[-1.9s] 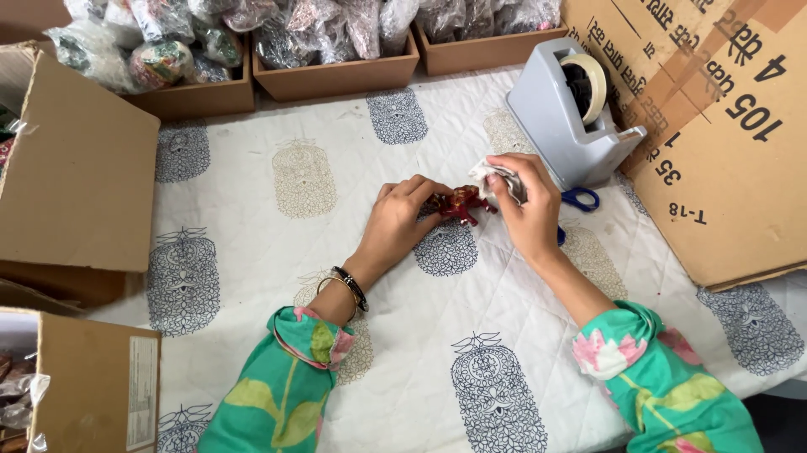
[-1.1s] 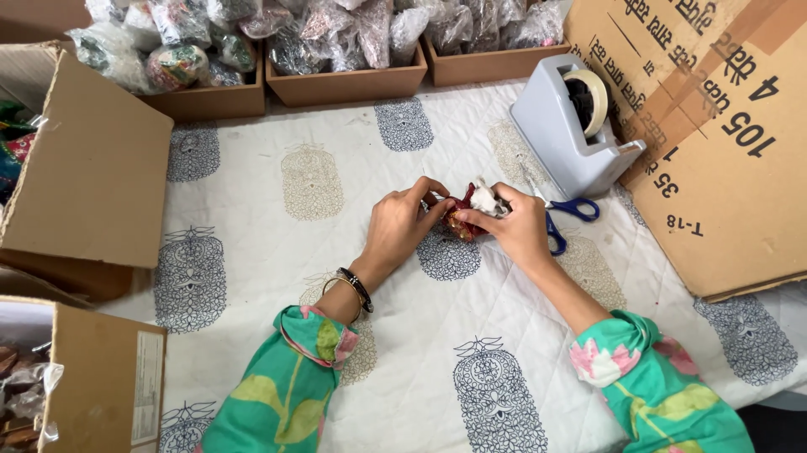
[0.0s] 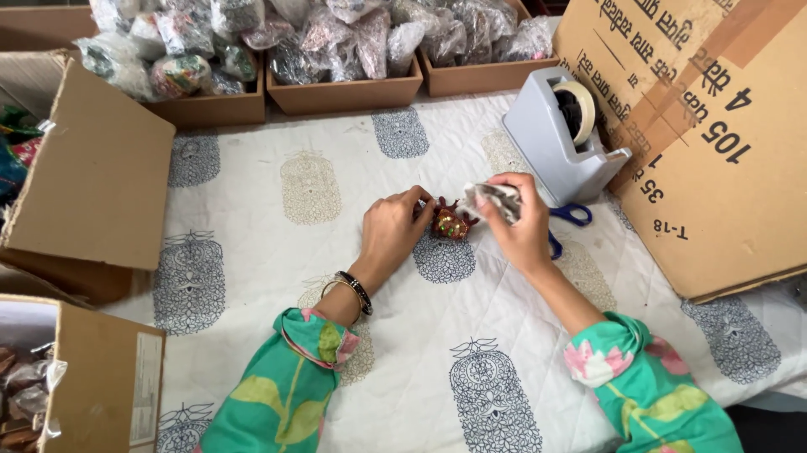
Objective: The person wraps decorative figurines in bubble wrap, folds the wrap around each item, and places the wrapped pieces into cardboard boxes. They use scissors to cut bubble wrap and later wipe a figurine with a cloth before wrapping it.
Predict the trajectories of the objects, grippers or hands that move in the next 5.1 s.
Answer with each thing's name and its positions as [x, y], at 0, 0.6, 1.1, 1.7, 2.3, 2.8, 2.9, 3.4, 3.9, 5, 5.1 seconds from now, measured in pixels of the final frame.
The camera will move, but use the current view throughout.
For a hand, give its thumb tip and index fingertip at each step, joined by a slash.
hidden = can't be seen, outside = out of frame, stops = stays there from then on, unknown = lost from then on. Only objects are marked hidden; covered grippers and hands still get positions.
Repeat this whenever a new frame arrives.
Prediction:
red and gold elephant figurine: [450, 221] [438, 225] [457, 217] [435, 228] [453, 217] [452, 219] [455, 220] [451, 222] [454, 217] stops
white wiping cloth: [492, 200] [453, 221] [480, 208] [446, 220] [484, 205] [494, 197] [487, 196] [476, 211] [485, 202] [478, 214] [481, 213]
left hand: [433, 202]/[424, 202] [431, 199]/[426, 201] [443, 201]/[439, 173] [429, 204]/[426, 198] [467, 237]/[450, 189] [465, 239]/[444, 207] [467, 242]/[447, 205] [451, 238]/[454, 201] [454, 238]/[452, 200] stops
right hand: [482, 200]/[484, 186] [451, 229]/[454, 205] [478, 201]/[474, 193] [440, 240]/[441, 200] [473, 204]/[475, 193] [485, 194]/[490, 194] [496, 191]/[491, 188] [491, 206]/[480, 190] [491, 206]/[486, 198] [485, 218]/[479, 204] [486, 221]/[480, 207]

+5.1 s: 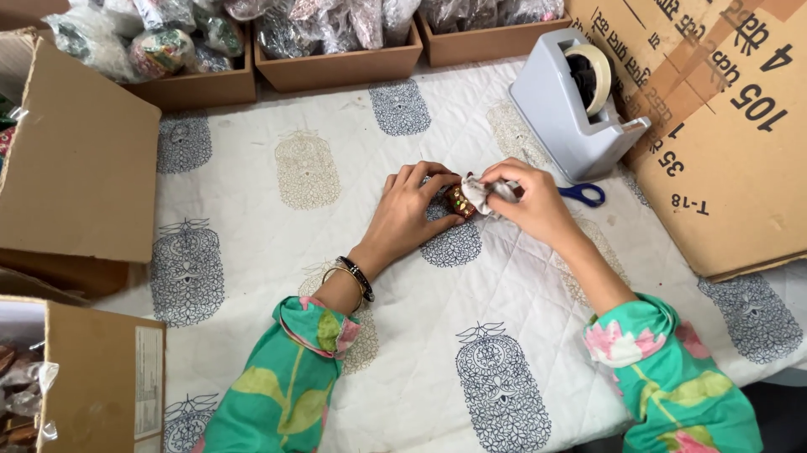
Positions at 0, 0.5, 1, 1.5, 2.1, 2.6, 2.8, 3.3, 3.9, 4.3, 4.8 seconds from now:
red and gold elephant figurine: [460, 201] [465, 197] [465, 198] [449, 199] [446, 198] [447, 202] [449, 201] [441, 201] [448, 192] [432, 178] [433, 178]
white wiping cloth: [484, 193] [490, 187] [480, 186] [488, 202] [489, 192] [476, 196] [500, 177] [464, 197] [488, 192] [465, 193] [468, 198]
left hand: [459, 224]/[456, 182] [456, 214]/[455, 184] [456, 212]/[453, 185] [447, 185]/[436, 179] [442, 183]/[428, 187] [443, 186]/[431, 185] [440, 185]/[430, 186] [428, 171]/[426, 175] [452, 205]/[435, 181] [441, 181]/[427, 172] [438, 177]/[425, 168]
right hand: [489, 201]/[483, 186] [495, 191]/[490, 175] [496, 184]/[485, 172] [481, 193]/[479, 180] [493, 207]/[486, 194] [483, 208]/[475, 198] [500, 188]/[493, 179] [452, 224]/[455, 187] [477, 197]/[481, 181] [469, 195]/[462, 181] [469, 207]/[461, 193]

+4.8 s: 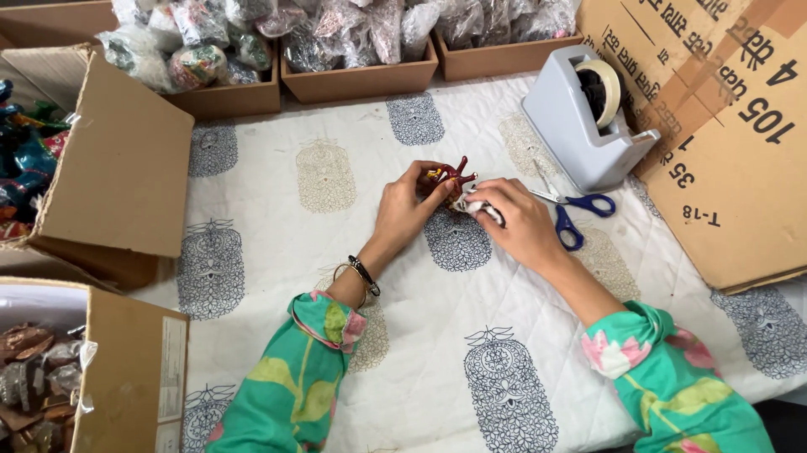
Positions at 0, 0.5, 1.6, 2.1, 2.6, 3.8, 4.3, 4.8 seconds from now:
red and gold elephant figurine: [446, 184] [452, 183] [467, 188] [467, 195] [468, 191] [469, 205] [471, 194] [467, 201]
white wiping cloth: [479, 204] [499, 200] [514, 189] [503, 197] [498, 197] [489, 192] [520, 179] [492, 194]
left hand: [450, 183]/[438, 174] [462, 200]/[443, 170] [461, 204]/[452, 172] [468, 204]/[453, 184] [464, 214]/[457, 191] [468, 220]/[467, 180] [469, 213]/[467, 182] [453, 214]/[462, 186]
right hand: [480, 212]/[473, 199] [487, 197]/[488, 186] [514, 170]/[512, 163] [488, 191]/[503, 184] [499, 204]/[497, 188] [494, 199]/[483, 176] [517, 172]/[511, 161] [491, 191]/[490, 181]

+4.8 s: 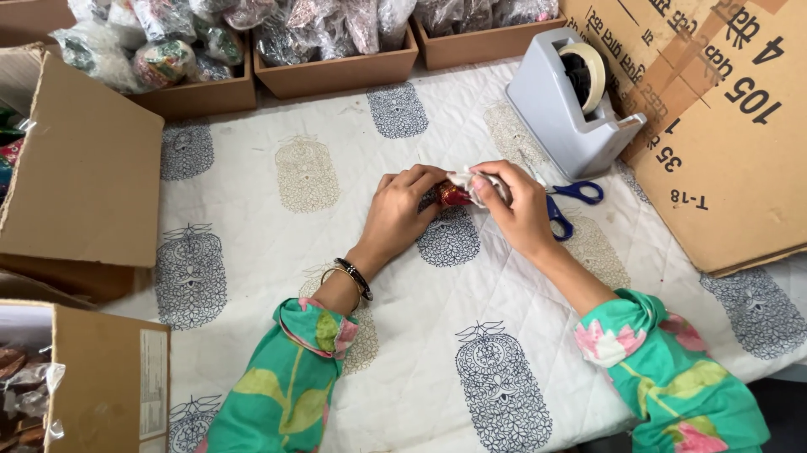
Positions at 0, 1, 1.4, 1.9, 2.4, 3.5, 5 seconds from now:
white wiping cloth: [477, 186] [449, 218] [458, 184] [490, 180] [483, 179] [493, 176] [475, 209]
left hand: [438, 208]/[446, 179] [441, 189]/[431, 165] [442, 191]/[427, 161] [444, 194]/[434, 166] [454, 202]/[440, 158] [452, 205]/[465, 169] [457, 209]/[444, 177]
right hand: [475, 183]/[475, 173] [452, 226]/[446, 214] [460, 202]/[455, 168] [478, 183]/[474, 168] [471, 185]/[472, 177] [480, 175]/[481, 176] [472, 202]/[459, 181]

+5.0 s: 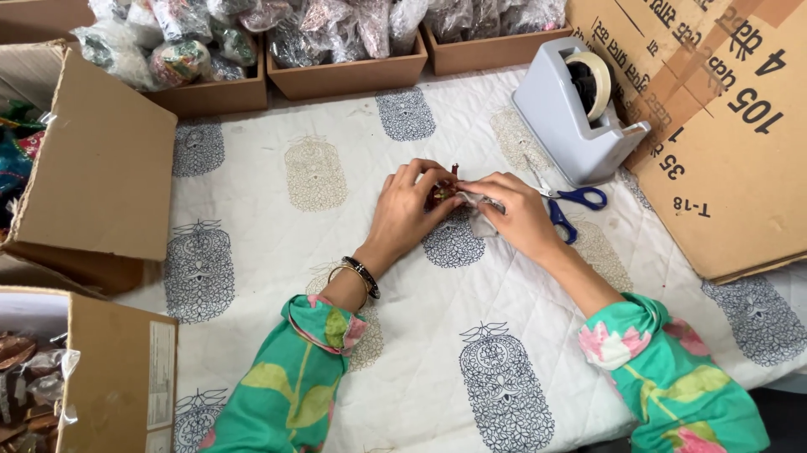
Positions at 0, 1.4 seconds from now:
red and gold elephant figurine: [445, 191] [457, 177]
left hand: [463, 211]/[451, 179] [457, 195]/[437, 157]

